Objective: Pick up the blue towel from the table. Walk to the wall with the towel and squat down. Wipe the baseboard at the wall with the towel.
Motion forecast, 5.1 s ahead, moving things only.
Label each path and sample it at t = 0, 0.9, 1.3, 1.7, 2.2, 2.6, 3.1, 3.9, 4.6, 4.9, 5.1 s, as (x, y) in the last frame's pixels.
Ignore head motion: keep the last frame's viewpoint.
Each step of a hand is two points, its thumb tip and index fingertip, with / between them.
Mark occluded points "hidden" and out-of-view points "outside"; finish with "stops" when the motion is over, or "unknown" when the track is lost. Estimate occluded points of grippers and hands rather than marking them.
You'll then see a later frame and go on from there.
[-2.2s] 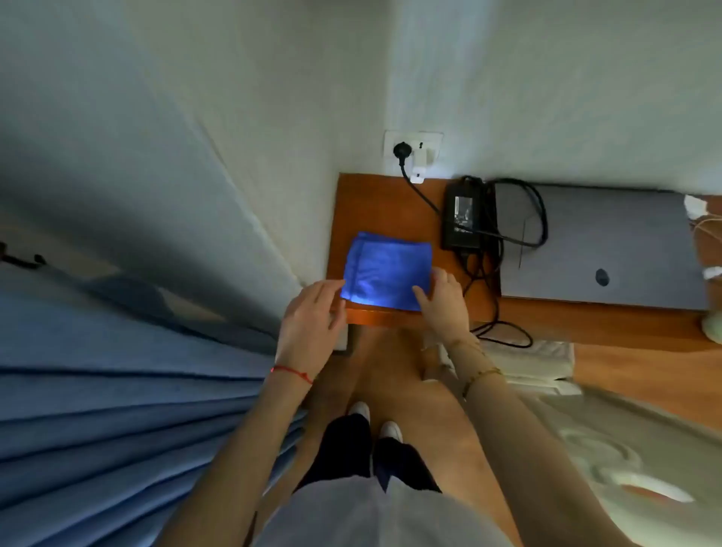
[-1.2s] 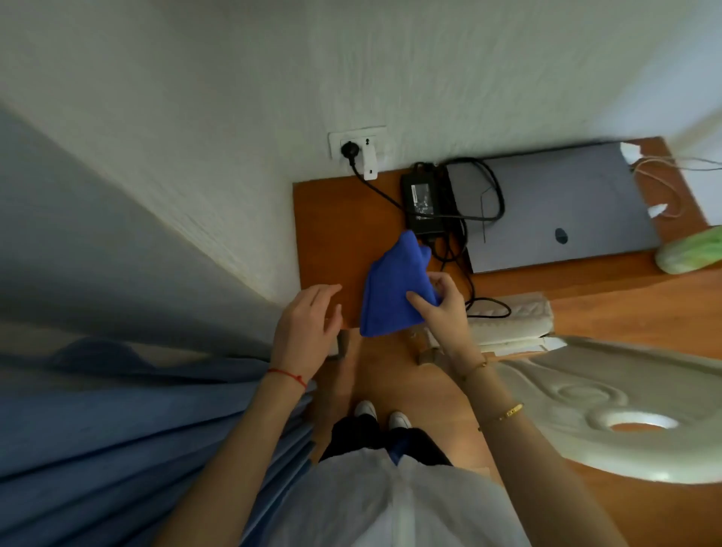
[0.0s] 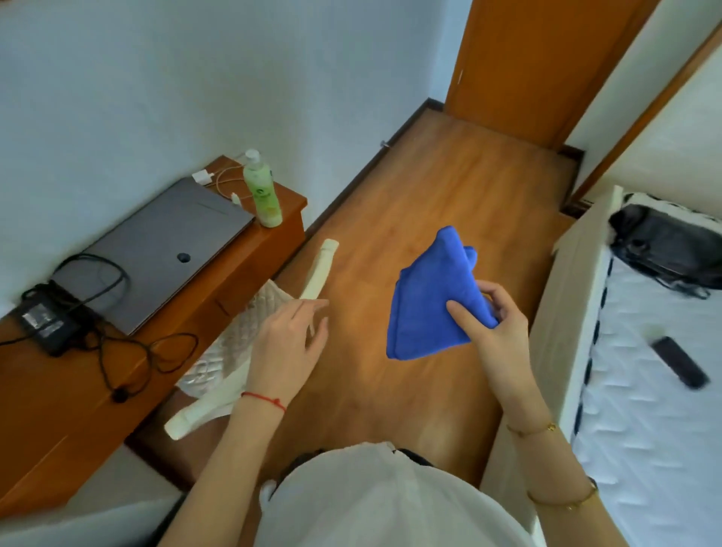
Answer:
blue towel: (433, 299) (515, 144) (474, 110) (430, 72) (376, 68) (350, 77) (320, 135) (313, 224) (299, 234) stops
left hand: (327, 327)/(324, 308) (428, 155)/(427, 153) (407, 119)/(404, 121) (381, 99)/(378, 96) (344, 96)/(338, 95) (318, 104)/(313, 103) (297, 164)/(292, 163) (298, 238)/(294, 237) (291, 259)/(287, 257) (286, 262)/(282, 260) (287, 264)/(282, 262)
right hand: (450, 303)/(461, 286) (524, 151)/(530, 144) (481, 112)/(486, 113) (431, 72)/(438, 71) (378, 63)/(376, 64) (344, 69)/(339, 66) (315, 131)/(313, 128) (313, 222)/(311, 217) (300, 239)/(296, 231) (296, 247)/(290, 240) (297, 245)/(290, 243)

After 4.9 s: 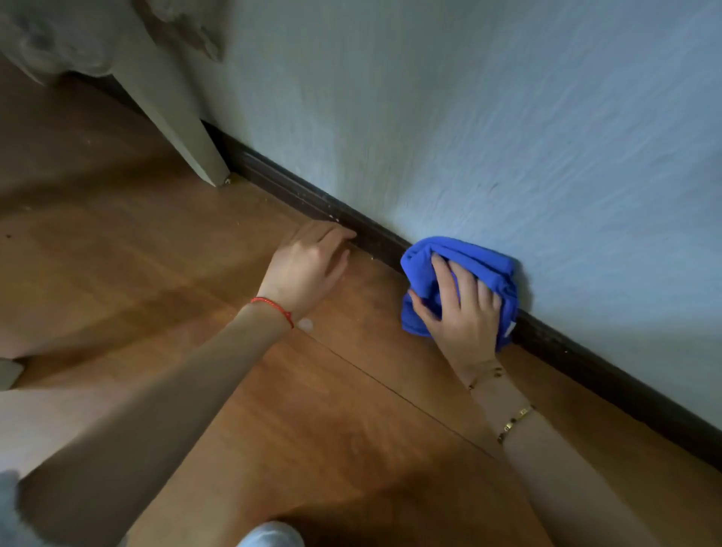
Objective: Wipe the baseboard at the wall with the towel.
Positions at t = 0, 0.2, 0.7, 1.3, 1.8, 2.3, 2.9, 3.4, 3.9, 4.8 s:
blue towel: (459, 282) (463, 286) (463, 284) (481, 291) (508, 304) (516, 314) (507, 308) (514, 322) (524, 348) (529, 355)
left hand: (340, 250)/(348, 234) (338, 256)/(346, 238) (334, 264)/(341, 220) (330, 266)/(331, 212) (338, 269)/(350, 216) (358, 281)/(377, 229) (357, 281)/(377, 229) (367, 291)/(382, 234) (390, 310)/(392, 243) (401, 309)/(395, 245)
right hand: (420, 284)/(443, 255) (428, 288)/(430, 260) (437, 289)/(421, 266) (444, 305)/(436, 276) (471, 317)/(461, 290) (472, 323)/(471, 290) (466, 328)/(457, 294) (504, 309)/(483, 289) (506, 330)/(545, 332) (519, 348)/(557, 344)

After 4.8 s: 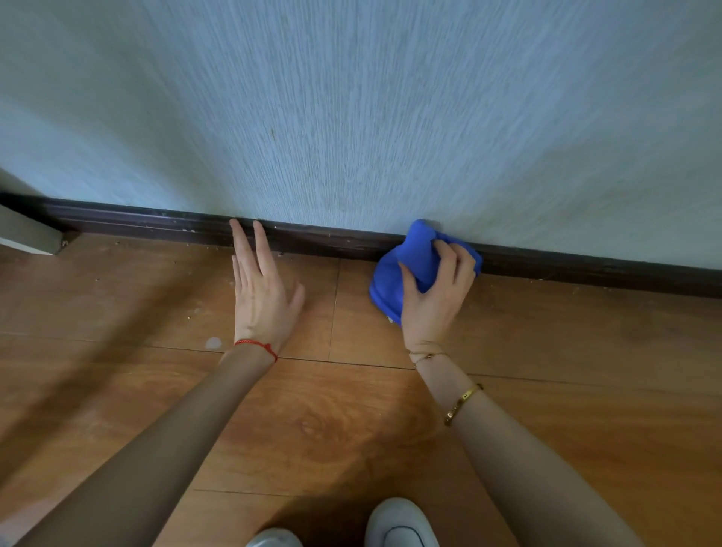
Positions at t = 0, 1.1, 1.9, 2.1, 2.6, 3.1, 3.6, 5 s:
blue towel: (419, 267) (463, 273) (503, 280) (459, 275) (478, 276) (490, 278) (498, 279) (510, 280)
left hand: (294, 282)/(254, 226) (369, 264)/(293, 245) (375, 237)/(295, 246) (374, 238)/(295, 243) (371, 236)/(290, 240) (386, 252)/(338, 233) (378, 251)/(344, 236) (384, 248)/(347, 235)
right hand: (409, 266)/(436, 247) (463, 263)/(498, 254) (501, 269)/(538, 258) (455, 275)/(483, 251) (469, 276)/(497, 251) (482, 278)/(500, 253) (490, 279)/(510, 254) (504, 277)/(530, 256)

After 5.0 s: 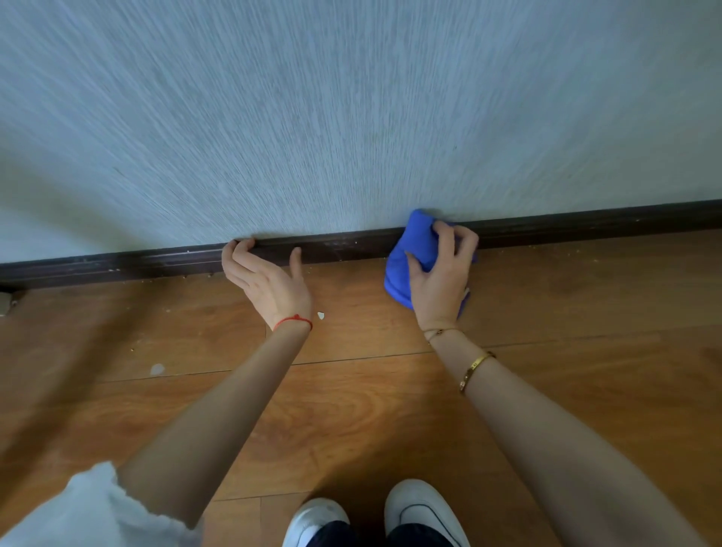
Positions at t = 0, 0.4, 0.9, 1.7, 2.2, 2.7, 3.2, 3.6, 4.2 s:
blue towel: (420, 256) (442, 255) (448, 257) (479, 254) (503, 254) (528, 253) (537, 252) (540, 255) (524, 256)
left hand: (295, 249)/(255, 244) (332, 279)/(315, 254) (371, 317)/(361, 281) (371, 318)/(360, 281) (402, 315)/(398, 279) (417, 313)/(408, 279) stops
right hand: (414, 254)/(432, 229) (435, 251)/(458, 229) (435, 252)/(463, 234) (477, 249)/(506, 236) (507, 247)/(531, 247) (529, 247)/(560, 236) (542, 245)/(575, 234) (545, 250)/(575, 234) (528, 249)/(557, 233)

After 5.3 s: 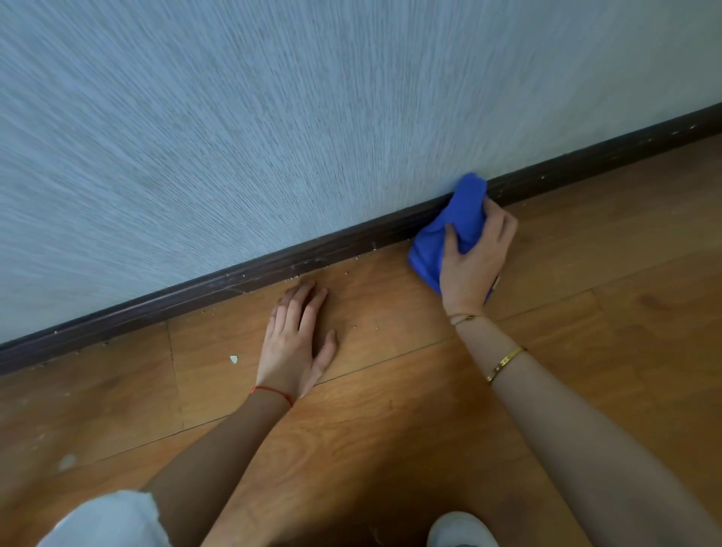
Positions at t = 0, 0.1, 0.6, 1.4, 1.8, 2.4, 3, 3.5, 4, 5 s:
blue towel: (450, 232) (431, 239) (441, 236) (439, 239) (458, 233) (445, 240) (474, 232) (495, 222) (455, 241) (451, 231)
left hand: (331, 330)/(319, 292) (331, 330)/(320, 293) (335, 330)/(320, 291) (375, 317)/(363, 281) stops
right hand: (453, 227)/(479, 205) (427, 236)/(450, 216) (439, 233)/(459, 216) (440, 238)/(455, 217) (455, 229)/(472, 210) (447, 236)/(461, 215) (481, 222)/(501, 202) (506, 212)/(527, 192) (463, 231)/(479, 207) (454, 221)/(477, 203)

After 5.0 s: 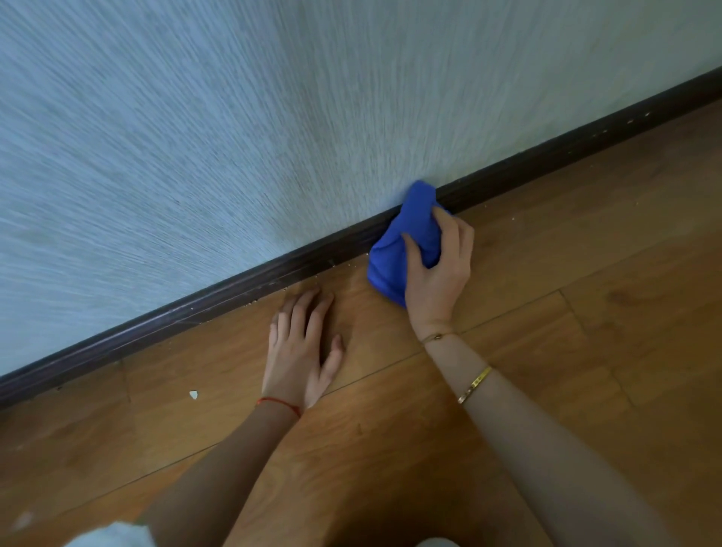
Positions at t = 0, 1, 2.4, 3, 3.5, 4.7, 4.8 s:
blue towel: (406, 242) (400, 255) (389, 262) (387, 267) (401, 267) (469, 233) (461, 241)
left hand: (338, 336)/(325, 299) (336, 336)/(323, 298) (338, 336)/(324, 299) (336, 336)/(323, 297) (341, 336)/(328, 299) (418, 314)/(401, 279) (427, 315)/(411, 279)
right hand: (409, 232)/(431, 211) (411, 240)/(424, 230) (394, 251)/(407, 226) (400, 253)/(410, 226) (405, 254)/(412, 224) (472, 221)/(483, 192) (464, 228)/(470, 199)

